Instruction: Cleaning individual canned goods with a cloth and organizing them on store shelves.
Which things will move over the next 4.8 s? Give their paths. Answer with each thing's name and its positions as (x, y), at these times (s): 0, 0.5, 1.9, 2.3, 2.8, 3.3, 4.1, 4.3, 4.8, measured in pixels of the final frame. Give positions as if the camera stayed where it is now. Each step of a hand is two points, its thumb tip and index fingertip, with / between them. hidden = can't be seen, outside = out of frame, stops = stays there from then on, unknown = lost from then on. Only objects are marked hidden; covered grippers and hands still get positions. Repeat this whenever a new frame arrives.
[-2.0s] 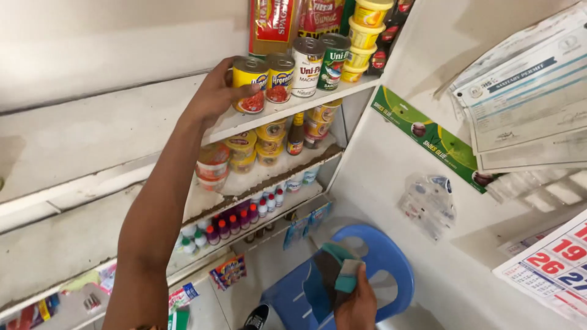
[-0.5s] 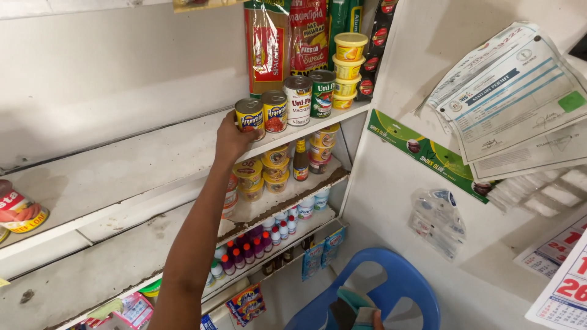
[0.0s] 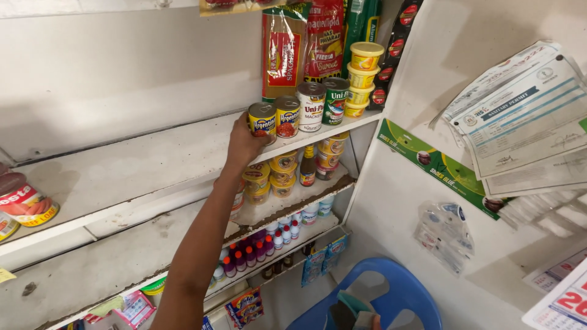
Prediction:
teal and grey cloth: hidden (368, 319) outside outside outside outside outside outside outside
left hand: (278, 139)/(253, 111) (322, 210)/(306, 169) outside outside outside outside outside outside outside

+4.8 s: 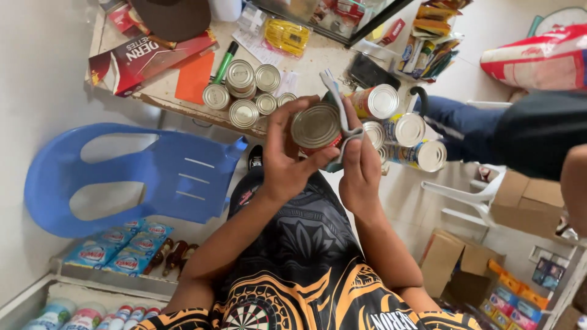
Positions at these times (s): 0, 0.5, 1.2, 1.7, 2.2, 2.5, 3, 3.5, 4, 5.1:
teal and grey cloth: (341, 119) (346, 184) (356, 187) (398, 215) (411, 231) (403, 242) (392, 245) (382, 231) (384, 241) (404, 269)
red and orange Holiday can: (317, 131) (334, 170) (384, 226) (407, 248) (386, 232) (384, 239) (374, 237) (366, 226) (382, 233) (384, 255)
left hand: (339, 153)/(304, 104) (338, 180)/(342, 145) (395, 251)/(404, 200) (415, 266)/(423, 223) (391, 260)/(397, 207) (381, 257)/(399, 218) (374, 256)/(398, 219) (372, 232)/(398, 207) (378, 252)/(403, 219) (374, 290)/(402, 232)
right hand: (350, 144)/(342, 103) (335, 194)/(365, 157) (396, 223)/(381, 207) (422, 224)/(403, 219) (410, 251)/(391, 244) (402, 258)/(403, 237) (384, 257)/(391, 239) (369, 250)/(384, 220) (370, 261)/(385, 234) (389, 285)/(437, 285)

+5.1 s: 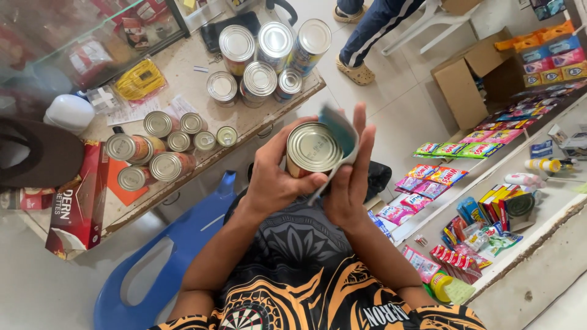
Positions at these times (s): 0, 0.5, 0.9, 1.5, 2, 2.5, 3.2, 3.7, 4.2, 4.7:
teal and grey cloth: (340, 142) (326, 137) (328, 145) (319, 146) (343, 149) (357, 155) (380, 164) (384, 142) (378, 159) (376, 152)
red and orange Holiday can: (313, 150) (310, 151) (307, 160) (297, 130) (311, 141) (328, 142) (347, 161) (355, 158) (341, 156) (344, 152)
left hand: (332, 182)/(313, 119) (310, 175)/(310, 120) (300, 184)/(316, 132) (286, 151)/(286, 96) (308, 176)/(294, 107) (324, 171)/(313, 106) (341, 192)/(340, 120) (357, 196)/(344, 118) (332, 193)/(325, 108) (329, 189)/(335, 109)
right hand: (344, 165)/(374, 125) (331, 168)/(327, 137) (330, 187)/(311, 145) (306, 179)/(329, 133) (325, 177)/(342, 127) (338, 173)/(362, 142) (401, 188)/(359, 118) (419, 165)/(377, 104) (369, 174)/(376, 113) (365, 186)/(393, 129)

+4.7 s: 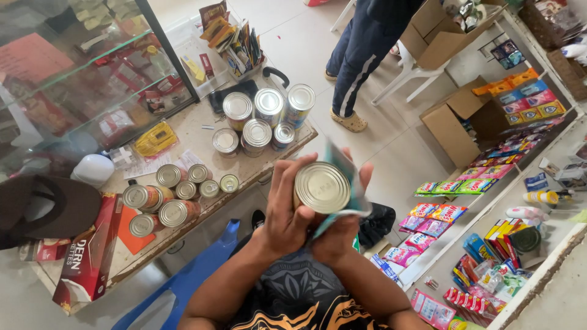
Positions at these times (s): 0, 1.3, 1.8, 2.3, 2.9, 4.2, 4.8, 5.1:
teal and grey cloth: (350, 188) (350, 176) (362, 176) (358, 189) (349, 186) (325, 187) (330, 178) (339, 190)
red and orange Holiday can: (322, 189) (326, 204) (335, 195) (327, 221) (322, 190) (314, 166) (315, 181) (325, 189)
left hand: (308, 219)/(312, 154) (285, 192)/(314, 171) (329, 207)/(331, 160) (318, 223)/(343, 192) (288, 171)/(311, 167) (294, 166)/(301, 141) (297, 181)/(307, 153) (319, 188)/(321, 156)
right hand: (342, 217)/(363, 168) (374, 190)/(352, 152) (381, 184)/(363, 146) (376, 194)/(360, 153) (368, 202)/(363, 153) (332, 203)/(356, 147) (301, 215)/(344, 149) (297, 212)/(346, 153)

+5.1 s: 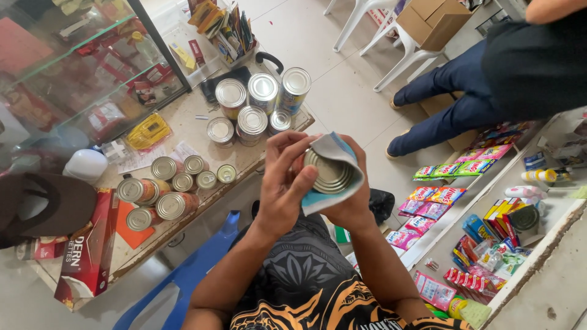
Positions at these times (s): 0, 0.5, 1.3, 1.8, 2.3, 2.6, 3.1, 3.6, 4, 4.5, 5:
teal and grey cloth: (339, 171) (353, 178) (338, 180) (341, 176) (339, 182) (339, 188) (341, 192) (339, 186) (329, 199) (308, 202) (300, 189)
red and orange Holiday can: (326, 171) (340, 176) (329, 185) (330, 180) (329, 187) (331, 193) (333, 195) (331, 188) (324, 204) (304, 209) (298, 197)
left hand: (319, 168)/(320, 136) (337, 181)/(329, 147) (332, 188)/(332, 152) (336, 182)/(330, 150) (326, 187)/(332, 157) (327, 193)/(334, 163) (334, 202)/(338, 165) (329, 190)/(330, 158) (317, 198)/(330, 177) (297, 204)/(308, 177) (290, 189)/(295, 168)
right hand: (297, 196)/(346, 133) (331, 167)/(368, 146) (324, 170)/(340, 154) (327, 167)/(346, 149) (313, 182)/(340, 156) (307, 199)/(333, 160) (312, 188)/(340, 163) (313, 176)/(340, 160) (299, 201)/(320, 168) (282, 226)/(292, 174) (277, 220)/(287, 161)

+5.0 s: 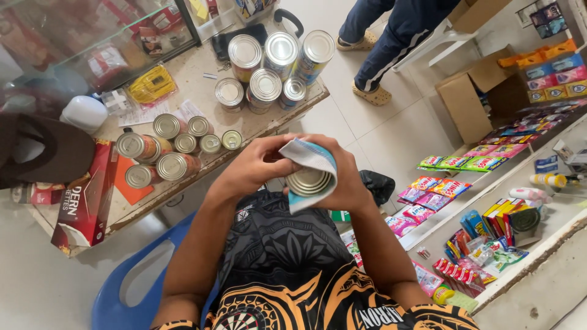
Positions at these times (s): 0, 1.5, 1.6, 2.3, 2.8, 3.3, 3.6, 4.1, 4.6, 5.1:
teal and grey cloth: (312, 168) (347, 149) (345, 150) (337, 164) (344, 161) (346, 182) (357, 168) (355, 164) (356, 179) (359, 152)
red and orange Holiday can: (308, 176) (338, 155) (336, 156) (328, 170) (336, 169) (337, 189) (345, 172) (344, 168) (339, 167) (333, 137)
left hand: (300, 167)/(306, 144) (325, 151)/(330, 131) (324, 150)/(329, 132) (322, 156)/(332, 135) (327, 166)/(338, 127) (323, 174)/(339, 151) (337, 176)/(343, 140) (336, 166)/(341, 134) (334, 172)/(342, 128) (339, 164)/(328, 108)
right hand: (283, 197)/(301, 136) (310, 147)/(354, 121) (310, 150)/(351, 122) (300, 167)/(336, 128) (306, 172)/(342, 131) (313, 217)/(331, 149) (316, 173)/(360, 136) (324, 153)/(364, 131) (315, 202)/(353, 133) (403, 184)/(361, 108)

